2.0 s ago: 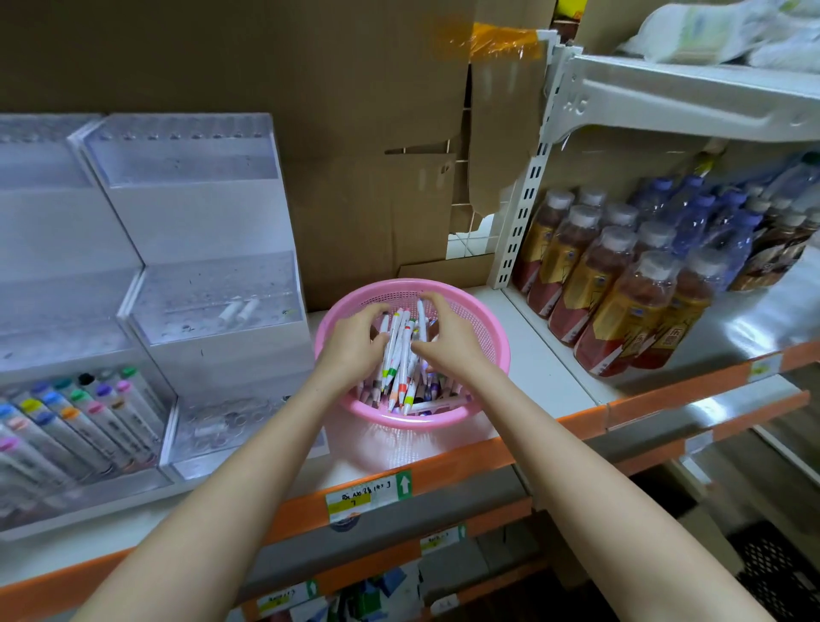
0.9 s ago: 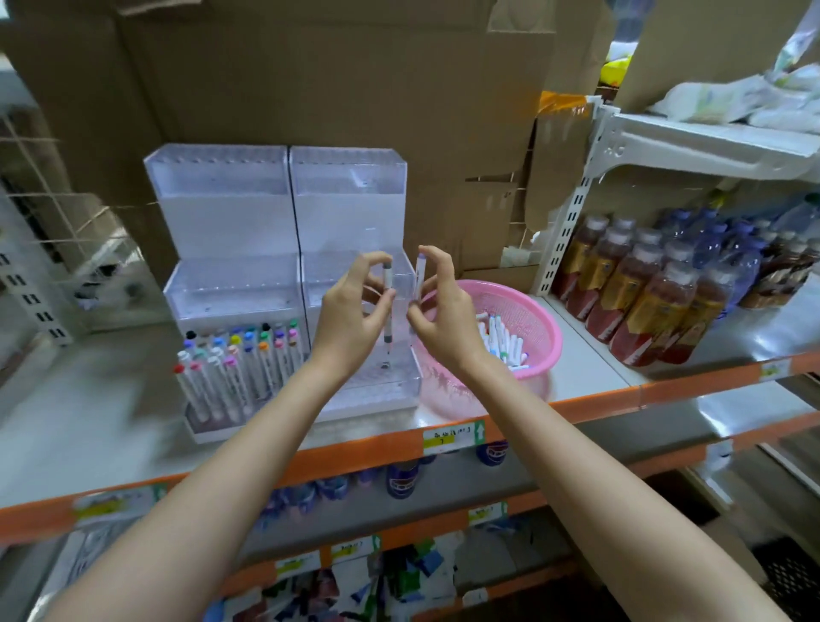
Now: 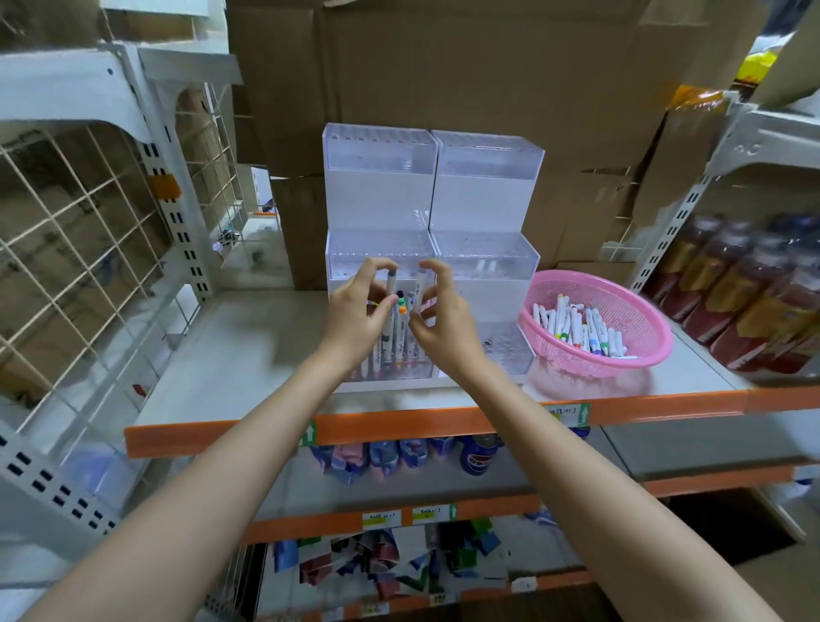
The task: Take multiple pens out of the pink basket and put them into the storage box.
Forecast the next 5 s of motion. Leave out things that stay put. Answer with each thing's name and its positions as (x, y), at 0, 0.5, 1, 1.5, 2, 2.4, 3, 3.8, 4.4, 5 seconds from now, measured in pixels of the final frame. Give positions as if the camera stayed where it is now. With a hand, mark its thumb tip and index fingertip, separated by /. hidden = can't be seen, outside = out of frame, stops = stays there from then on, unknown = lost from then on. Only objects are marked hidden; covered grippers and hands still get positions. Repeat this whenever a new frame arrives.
white marker with grey cap: (389, 308) (388, 321) (388, 328) (388, 339) (388, 348) (387, 350) (387, 350) (387, 350) hidden hidden
white marker with purple cap: (415, 308) (409, 314) (410, 315) (409, 315) (410, 316) (410, 320) (404, 341) stops
left hand: (396, 294)/(393, 268) (395, 300)/(388, 279) (394, 300)/(387, 291) (394, 314)/(391, 307) (392, 325)/(389, 315) (377, 331)/(387, 315) (364, 339)/(383, 314) (373, 327)/(380, 314) (544, 327)/(533, 320) (558, 318)/(555, 305)
right hand: (414, 310)/(419, 265) (402, 308)/(409, 276) (404, 310)/(409, 277) (403, 311)/(407, 279) (403, 311)/(407, 279) (405, 309)/(409, 281) (403, 321)/(409, 312) (399, 324)/(408, 311) (556, 313)/(566, 302) (597, 321)/(585, 308)

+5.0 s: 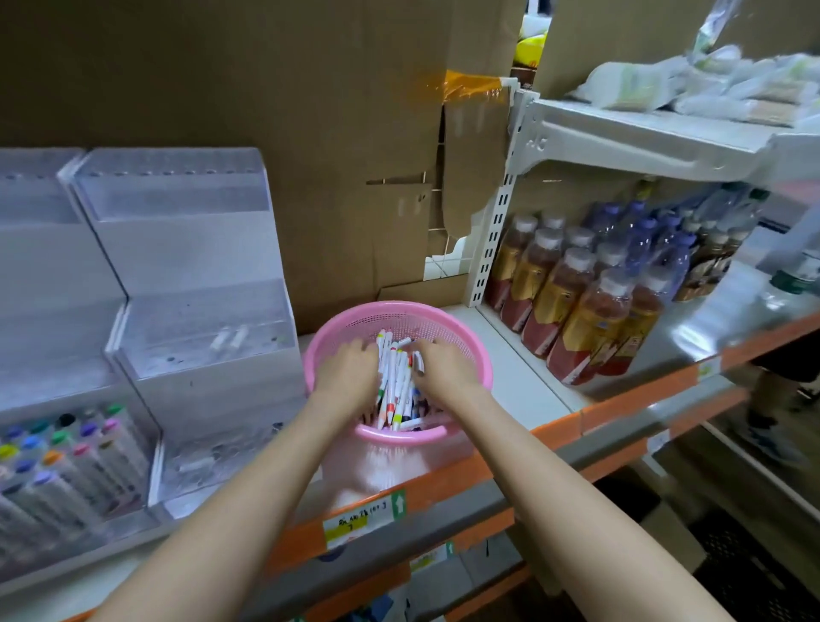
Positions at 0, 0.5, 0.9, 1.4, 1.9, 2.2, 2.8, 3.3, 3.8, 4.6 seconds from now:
white marker with brownish cap: hidden hidden (374, 362) (359, 328) (198, 368) (55, 412) (40, 459) (49, 473) (59, 482) (80, 494)
white marker with green cap: hidden hidden (415, 362) (392, 321) (257, 356) (149, 391) (113, 433) (113, 435) (108, 444) (108, 443)
left hand: (371, 370)/(371, 350) (381, 366)/(371, 359) (360, 372)/(367, 367) (360, 338)/(364, 295) (211, 358)/(193, 306) (79, 406)/(37, 346) (66, 450)/(24, 409) (71, 461)/(35, 432) (64, 449)/(51, 438) (82, 469)/(69, 461)
right hand: (417, 364)/(407, 347) (429, 358)/(421, 360) (423, 365)/(417, 360) (387, 340)/(387, 286) (252, 378)/(247, 303) (147, 424)/(131, 343) (95, 445)/(102, 380) (98, 449)/(104, 383) (108, 449)/(83, 398) (97, 458)/(83, 393)

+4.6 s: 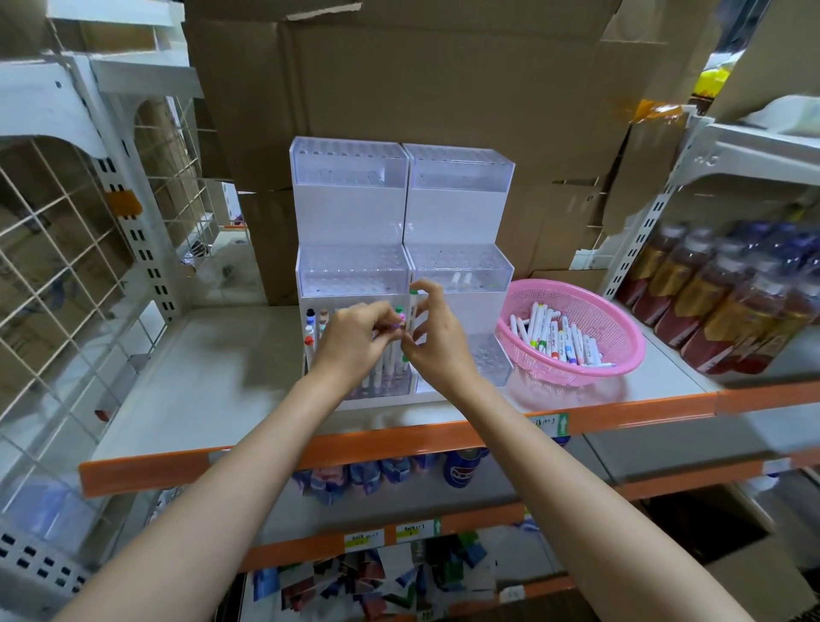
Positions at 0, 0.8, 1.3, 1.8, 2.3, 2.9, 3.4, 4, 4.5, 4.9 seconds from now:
white marker with green cap: (411, 323) (408, 334) (404, 346) (405, 360) stops
white marker with yellow cap: hidden hidden hidden hidden hidden hidden hidden (541, 313) (541, 308) (553, 302)
left hand: (402, 334)/(397, 327) (372, 357)/(388, 331) (362, 356)/(382, 333) (361, 363)/(385, 332) (412, 345)/(406, 320) (565, 336)/(558, 323) (540, 320)/(533, 317) (538, 329)/(541, 329) (543, 320)/(539, 303) (558, 312)/(563, 284)
right hand: (401, 332)/(410, 288) (403, 338)/(406, 303) (404, 348)/(402, 317) (402, 349)/(407, 333) (437, 339)/(436, 314) (576, 330)/(580, 304) (567, 327)/(558, 315) (572, 330)/(578, 330) (569, 319)/(569, 321) (565, 320)/(558, 298)

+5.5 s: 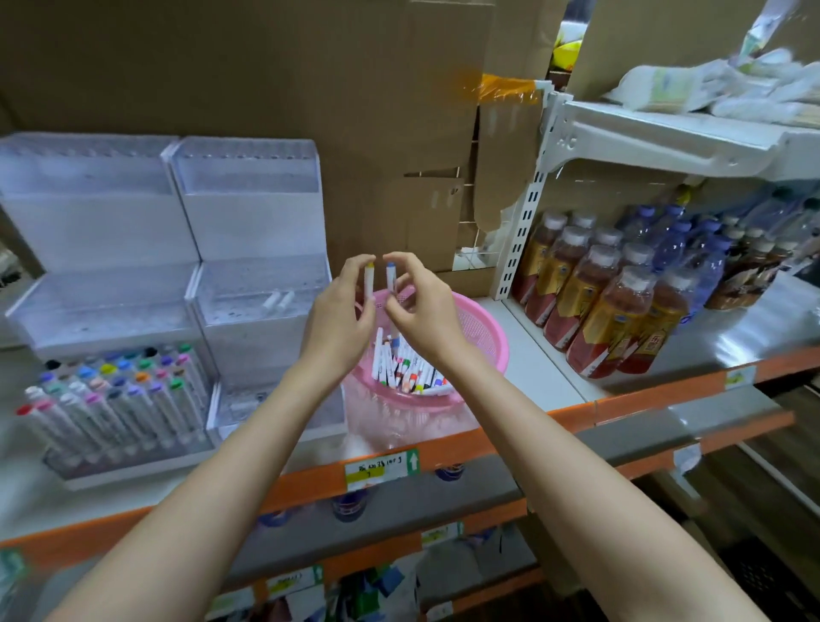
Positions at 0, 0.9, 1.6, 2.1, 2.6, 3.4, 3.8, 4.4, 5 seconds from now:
white marker with yellow cap: (368, 290) (21, 252) outside (28, 228) (46, 252) (50, 261) stops
white marker with blue cap: (391, 287) (78, 254) (21, 202) (23, 216) (32, 222) (33, 226) (33, 228) (46, 258) (50, 258)
left hand: (371, 295)/(374, 256) (5, 231)/outside (4, 199)/outside (26, 220)/outside (46, 246)/(28, 202) (41, 246)/(31, 217) (29, 250)/(28, 208) (23, 273)/(17, 209) (29, 273)/(18, 207)
right hand: (391, 297)/(383, 261) (85, 228)/(69, 183) (28, 189)/(15, 140) (28, 199)/(23, 157) (41, 211)/(26, 170) (43, 215)/(33, 172) (51, 226)/(31, 176) (57, 251)/(42, 210) (53, 248)/(50, 210)

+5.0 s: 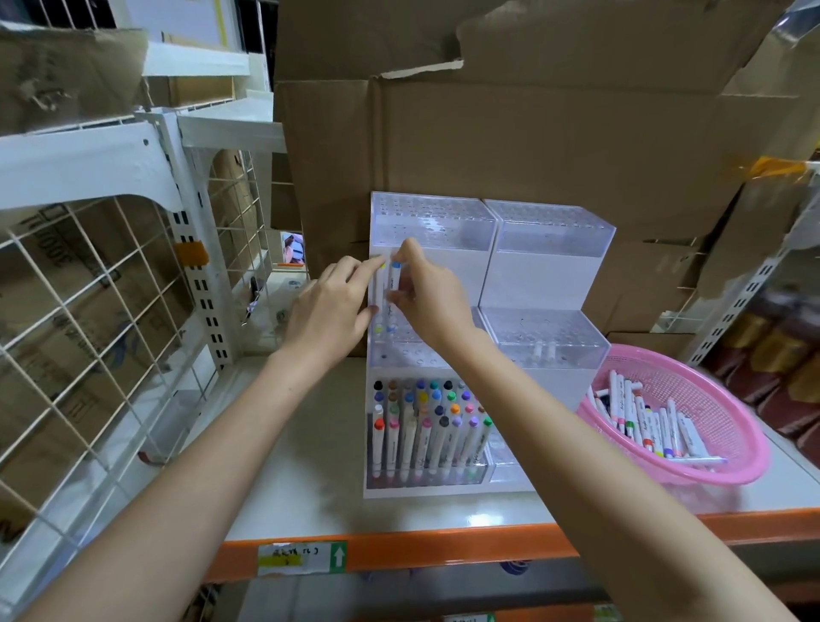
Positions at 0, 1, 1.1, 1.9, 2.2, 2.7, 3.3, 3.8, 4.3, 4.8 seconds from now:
white marker with pink cap: hidden hidden hidden hidden (623, 389) (628, 388) (673, 358) (602, 327) (456, 289) (411, 250)
white marker with grey-green cap: hidden hidden hidden hidden (667, 414) (662, 408) (689, 365) (616, 328) (483, 297) (437, 257)
left hand: (370, 307)/(377, 254) (611, 376)/(603, 346) (658, 391)/(643, 366) (633, 403)/(626, 399) (623, 405)/(619, 395) (628, 396)/(624, 398) (674, 363)/(686, 331) (604, 319)/(611, 277) (457, 275)/(459, 224) (415, 241)/(415, 197)
right hand: (388, 288)/(396, 258) (624, 352)/(623, 330) (666, 377)/(665, 353) (692, 412)/(666, 403) (678, 419)/(679, 418) (664, 412)/(655, 402) (682, 373)/(683, 335) (612, 333)/(616, 289) (476, 291)/(484, 246) (428, 248)/(435, 204)

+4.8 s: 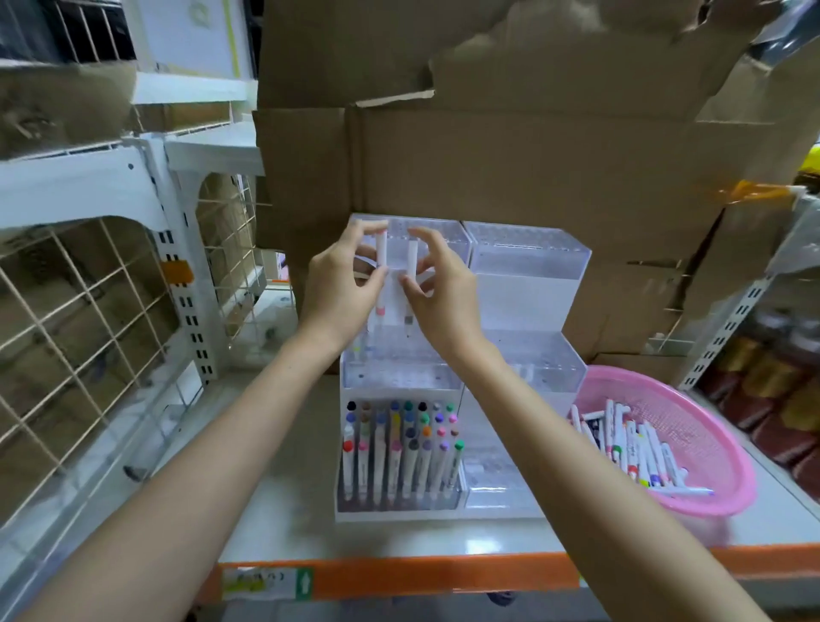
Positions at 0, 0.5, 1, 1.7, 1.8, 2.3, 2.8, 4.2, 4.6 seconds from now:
white marker with pink cap: (382, 273) (380, 280) (385, 292) (385, 310) stops
white marker with grey-green cap: (411, 280) (394, 280) (400, 287) (402, 291) (401, 290) (399, 293) (394, 310) (403, 317) (403, 317)
left hand: (387, 264)/(386, 222) (385, 274)/(384, 239) (390, 288)/(390, 253) (387, 304)/(385, 280) (385, 307)/(384, 285) (381, 312)/(382, 283) (371, 315)/(377, 280) (444, 347)/(445, 303) (634, 413)/(627, 384)
right hand: (403, 271)/(409, 228) (390, 276)/(395, 235) (395, 287)/(401, 246) (398, 282)/(403, 248) (397, 282)/(403, 248) (394, 287)/(400, 250) (395, 303)/(393, 269) (456, 326)/(455, 286) (632, 401)/(630, 368)

